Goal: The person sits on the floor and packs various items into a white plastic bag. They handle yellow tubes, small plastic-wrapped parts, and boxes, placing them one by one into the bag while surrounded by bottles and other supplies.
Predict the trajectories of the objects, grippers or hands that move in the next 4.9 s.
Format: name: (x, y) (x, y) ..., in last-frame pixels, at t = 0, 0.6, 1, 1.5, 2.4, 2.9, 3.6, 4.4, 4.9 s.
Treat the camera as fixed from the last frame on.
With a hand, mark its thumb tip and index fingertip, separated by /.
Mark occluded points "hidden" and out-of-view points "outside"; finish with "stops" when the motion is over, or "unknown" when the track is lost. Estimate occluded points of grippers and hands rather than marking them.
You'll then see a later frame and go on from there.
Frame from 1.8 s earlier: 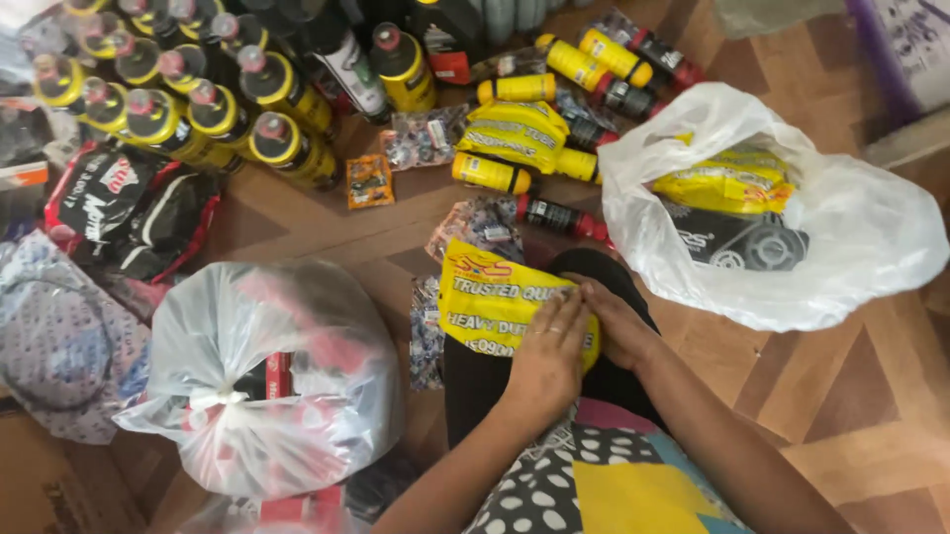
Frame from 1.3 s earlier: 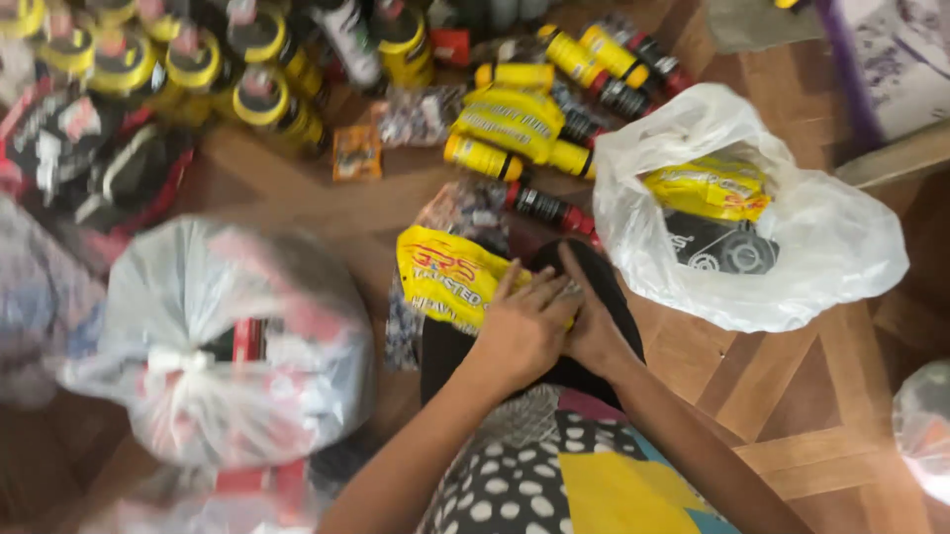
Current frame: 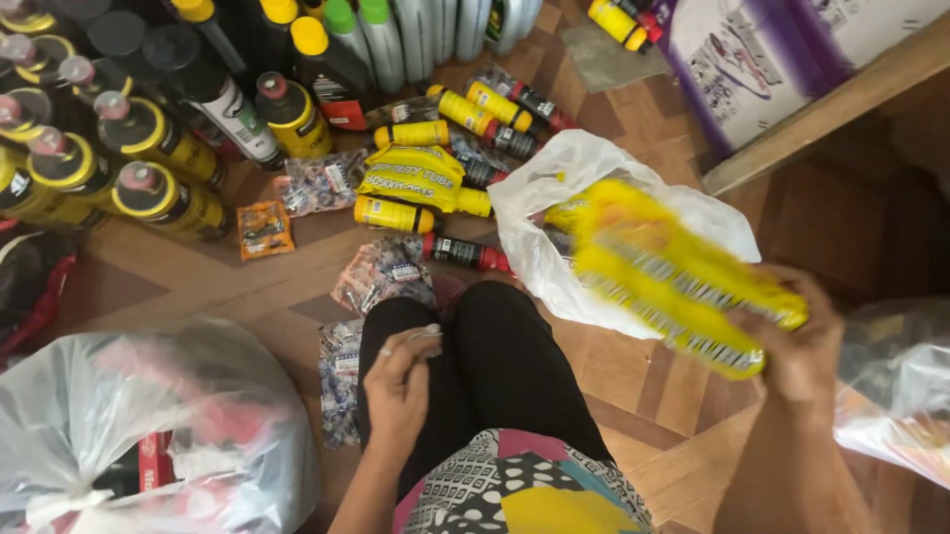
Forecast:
yellow inner tube package: (680, 282) (641, 237) (609, 236) stops
yellow inner tube package: (411, 177) (411, 177) (411, 177) (395, 181) (460, 315) (470, 343) (469, 360) (641, 226) (670, 260)
small grey wiping cloth: (427, 335) (324, 352) hidden hidden hidden hidden hidden hidden hidden
left hand: (420, 365)/(437, 344) (316, 366)/(323, 345) (410, 298)/(395, 269) (414, 297)/(404, 267) (520, 411)/(525, 388) (483, 377)/(488, 321) (478, 345)/(482, 323) (434, 337)/(429, 342) (431, 335)/(428, 341)
right hand: (737, 321)/(760, 270) (653, 248)/(682, 235) (557, 230)/(560, 220) (421, 213)/(415, 151) (538, 330)/(512, 330) (538, 358)/(525, 357) (485, 404)/(505, 299) (666, 236)/(658, 236) (676, 272)/(704, 265)

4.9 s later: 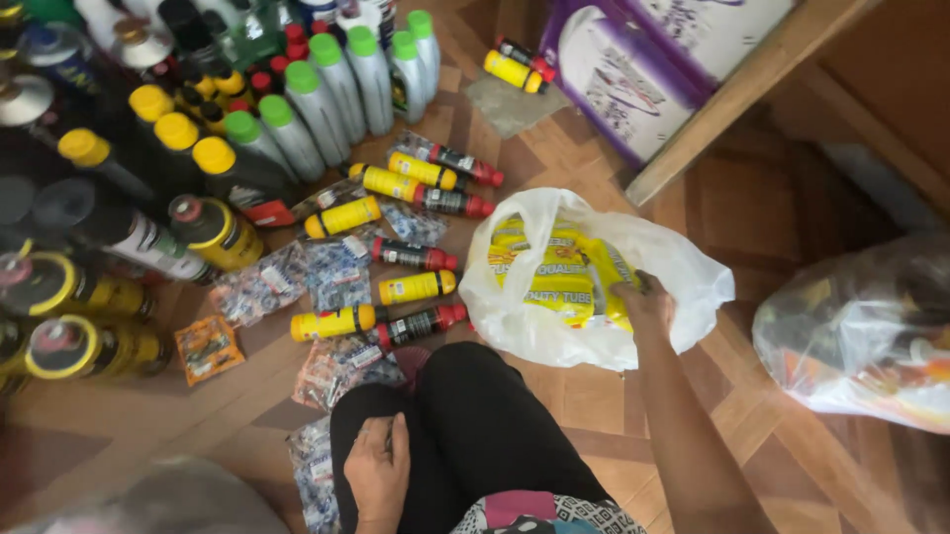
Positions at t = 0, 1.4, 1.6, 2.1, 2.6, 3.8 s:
pair of blue-white parts packets: (313, 472) (313, 472) (313, 472) (313, 472) (322, 454) (416, 460)
left hand: (398, 422)/(397, 428) (410, 413)/(403, 428) (383, 407)/(387, 409) (342, 445)/(305, 453) (338, 484)/(336, 469) (383, 418)/(382, 421)
right hand: (617, 288)/(639, 274) (443, 395)/(438, 373) (448, 421)/(436, 392) (470, 369)/(430, 361) (465, 376)/(436, 362) (459, 408)/(446, 386)

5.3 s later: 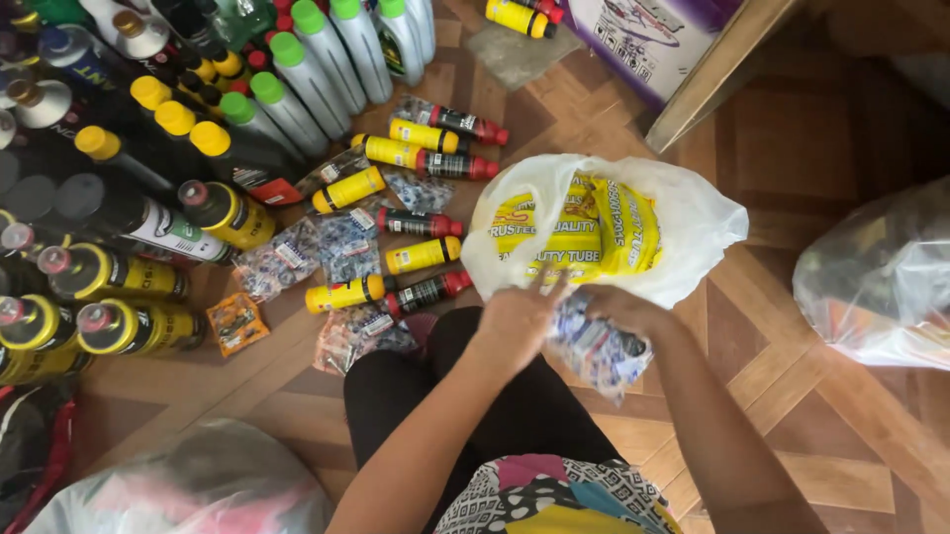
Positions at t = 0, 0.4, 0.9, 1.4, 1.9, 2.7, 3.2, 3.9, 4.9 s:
white plastic bag: (597, 233) (598, 254) (574, 245) (599, 247) (591, 250) stops
small grey wiping cloth: hidden hidden hidden hidden hidden (370, 379) (363, 347) (433, 395) (312, 368)
pair of blue-white parts packets: (597, 344) (615, 340) (540, 312) (555, 304) stops
orange-backed clear packet of bolts: (340, 340) (340, 340) (340, 340) (340, 340) (352, 336) (438, 363) (444, 366) (467, 398) (565, 311)
left hand: (533, 309)/(569, 272) (481, 341)/(486, 354) (475, 332)/(479, 339) (509, 360)/(504, 333) (353, 348)/(339, 334) (402, 366)/(371, 334) (353, 377)/(370, 367) (437, 413)/(440, 405) (312, 357)/(302, 365)
right hand: (588, 325)/(572, 294) (611, 313)/(621, 304) (562, 313)/(560, 307) (514, 307)/(506, 293) (513, 323)/(509, 312) (468, 356)/(449, 362) (480, 348)/(453, 365) (484, 409)/(476, 388) (587, 303)/(589, 287)

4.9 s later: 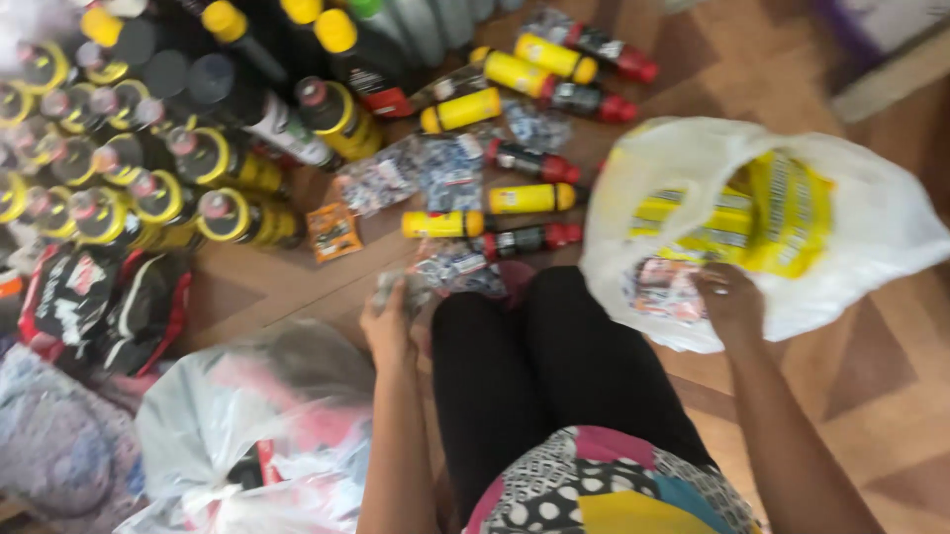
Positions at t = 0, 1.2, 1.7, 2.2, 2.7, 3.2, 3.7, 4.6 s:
small grey wiping cloth: (398, 291) (458, 350) (548, 354) (502, 348) (462, 342) (544, 373) (495, 349) (410, 279)
dark patterned parts packet: (460, 270) (511, 314) (535, 333) (537, 363) (527, 367) (616, 307) (661, 284) (675, 285)
left hand: (400, 281)/(388, 285) (489, 358)/(487, 342) (554, 410)/(559, 356) (547, 368)/(558, 332) (452, 338)/(469, 312) (551, 384)/(557, 368) (499, 351)/(502, 338) (415, 284)/(408, 279)
right hand: (699, 285)/(706, 267) (536, 330)/(518, 310) (576, 330)/(555, 318) (577, 339)/(535, 337) (545, 367)/(530, 343) (646, 317)/(659, 285) (689, 284)/(681, 277) (719, 265)/(732, 245)

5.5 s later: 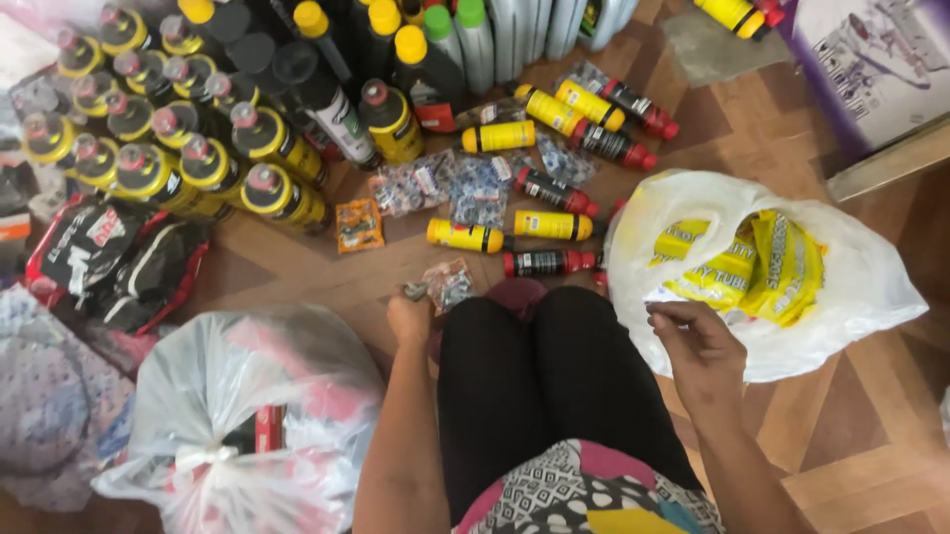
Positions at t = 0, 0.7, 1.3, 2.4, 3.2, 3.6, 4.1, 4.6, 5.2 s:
small grey wiping cloth: (414, 292) (433, 283) (531, 296) (595, 346) (523, 333) (480, 309) (438, 290) (406, 275) (547, 375)
small clear packet of bolts: (448, 283) (457, 280) (584, 326) (627, 357) (676, 317) (676, 327) stops
small orange parts packet: (359, 225) (359, 225) (359, 225) (359, 225) (359, 225) (359, 225) (349, 230) (412, 272) (569, 366)
left hand: (423, 298)/(413, 292) (437, 293)/(433, 279) (549, 311)/(543, 265) (615, 383)/(614, 335) (534, 333)/(528, 319) (470, 301)/(481, 291) (382, 243)/(359, 229) (423, 285)/(404, 269) (547, 388)/(553, 360)
right hand: (655, 315)/(655, 307) (596, 324)/(593, 313) (589, 342)/(580, 327) (629, 344)/(629, 321) (724, 307)/(750, 296) (579, 383)/(544, 358) (574, 326)/(521, 325) (564, 321)/(514, 320) (587, 344)/(554, 352)

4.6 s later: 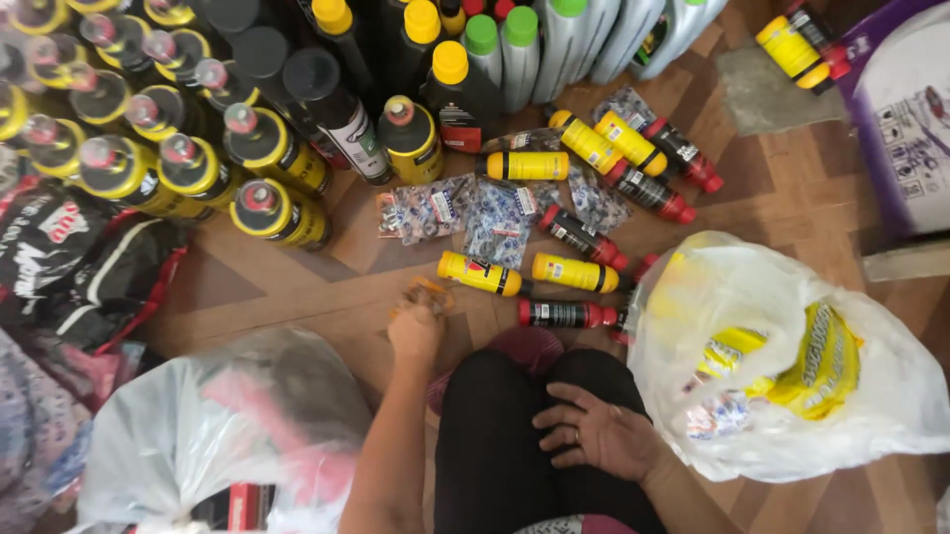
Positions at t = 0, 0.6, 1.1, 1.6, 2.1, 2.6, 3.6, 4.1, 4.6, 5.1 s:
small grey wiping cloth: (420, 298) (595, 477) (656, 516) (539, 418) (576, 479) (554, 432) (552, 427) (419, 268) (377, 225) hidden
small orange parts packet: (427, 297) (614, 461) (615, 459) (611, 477) (633, 491) (787, 416) (717, 415) stops
clear patterned packet with label: (426, 208) (426, 208) (426, 208) (426, 208) (426, 208) (426, 208) (426, 208) (426, 208) (434, 214) (453, 273)
left hand: (437, 310)/(418, 291) (593, 493)/(604, 462) outside/(664, 478) (533, 420)/(539, 393) (612, 496)/(615, 463) (561, 432)/(568, 416) (545, 411)/(557, 396) (432, 263)/(425, 262) (423, 226)/(387, 217) (450, 288)/(447, 257)
right hand: (615, 410)/(550, 390) (625, 421)/(587, 424) (649, 424)/(588, 425) (628, 463)/(611, 447) (669, 523)/(668, 500) (807, 434)/(811, 414) (662, 443)/(585, 414) (631, 405)/(563, 386) (617, 388)/(558, 380) (606, 399)/(553, 389)

